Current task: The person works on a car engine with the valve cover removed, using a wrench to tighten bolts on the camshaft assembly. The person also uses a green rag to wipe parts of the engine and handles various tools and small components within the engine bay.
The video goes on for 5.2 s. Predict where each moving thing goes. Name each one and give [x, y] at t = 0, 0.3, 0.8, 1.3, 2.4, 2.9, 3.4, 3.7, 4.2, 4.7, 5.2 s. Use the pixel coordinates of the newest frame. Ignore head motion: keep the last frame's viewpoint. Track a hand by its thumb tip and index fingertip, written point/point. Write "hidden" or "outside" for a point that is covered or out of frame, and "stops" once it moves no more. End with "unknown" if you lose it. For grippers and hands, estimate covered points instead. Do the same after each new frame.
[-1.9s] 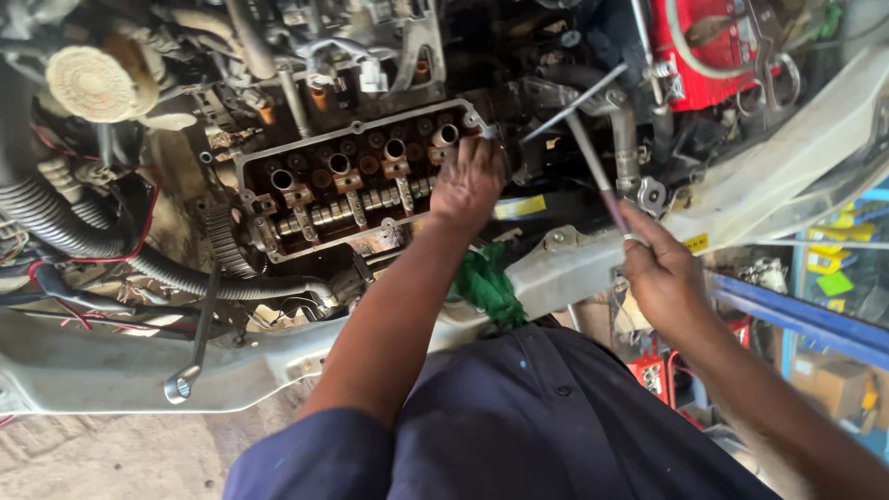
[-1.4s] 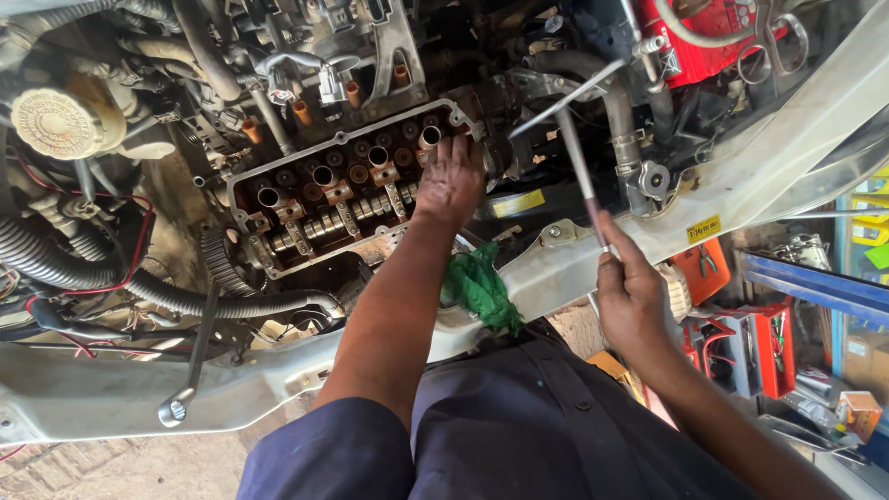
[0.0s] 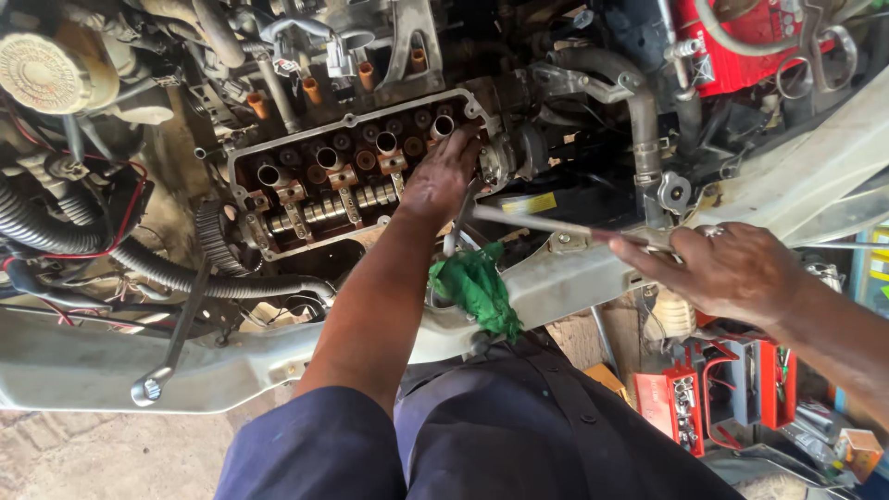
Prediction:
metal T-handle socket wrench: [572, 229] [571, 221] [585, 196] [582, 209] [580, 217] [620, 167] [597, 225] [582, 202] [560, 209] [597, 197] [558, 209]
left hand: [457, 169]/[476, 136] [456, 170]/[477, 135] [455, 168]/[480, 133] [454, 175]/[477, 135] [461, 172]/[471, 140] [447, 178]/[479, 143] [469, 178]/[484, 135] [470, 184]/[484, 139] [474, 185]/[485, 139] [482, 186]/[489, 141] [457, 181]/[484, 142]
right hand: [660, 255]/[612, 241] [673, 250]/[612, 222] [681, 235]/[617, 217] [674, 241]/[626, 228] [684, 241]/[633, 217] [672, 269]/[683, 231] [606, 292]/[621, 241] [571, 257]/[580, 211] [568, 245]/[577, 203] [572, 245]/[582, 204] [563, 250]/[565, 214]

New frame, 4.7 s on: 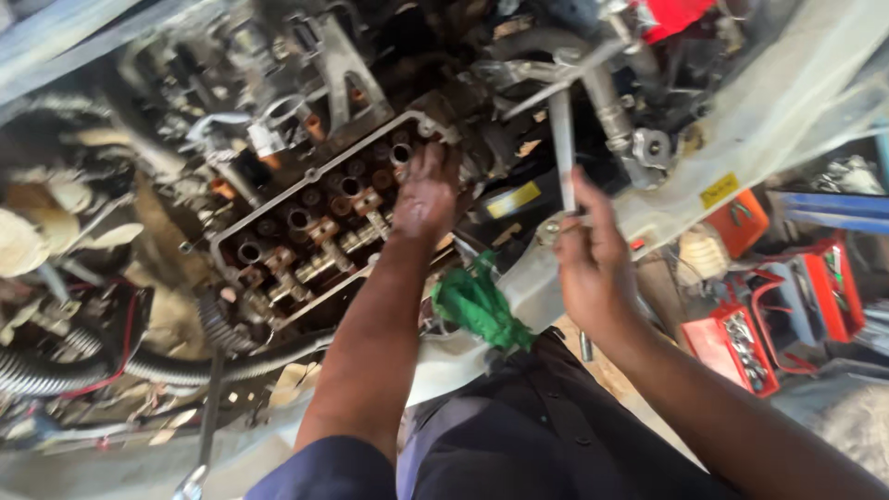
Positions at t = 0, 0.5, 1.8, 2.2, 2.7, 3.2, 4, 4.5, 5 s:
metal T-handle socket wrench: [567, 174] [533, 197] [603, 200] [594, 200] [575, 191] [620, 193] [557, 236] [634, 335] [563, 353]
left hand: [459, 190]/[452, 145] [433, 194]/[448, 148] [449, 197]/[453, 174] [422, 203]/[438, 160] [428, 164]/[420, 139] [426, 173]/[418, 152] [424, 175]/[414, 158] [429, 196]/[420, 155] [436, 191]/[434, 148]
right hand: [556, 230]/[555, 185] [550, 237]/[542, 199] [598, 236]/[582, 227] [592, 236]/[573, 227] [569, 223]/[548, 215] [614, 243]/[595, 235] [566, 245]/[554, 211] [683, 363]/[644, 337] [561, 334]/[535, 317]

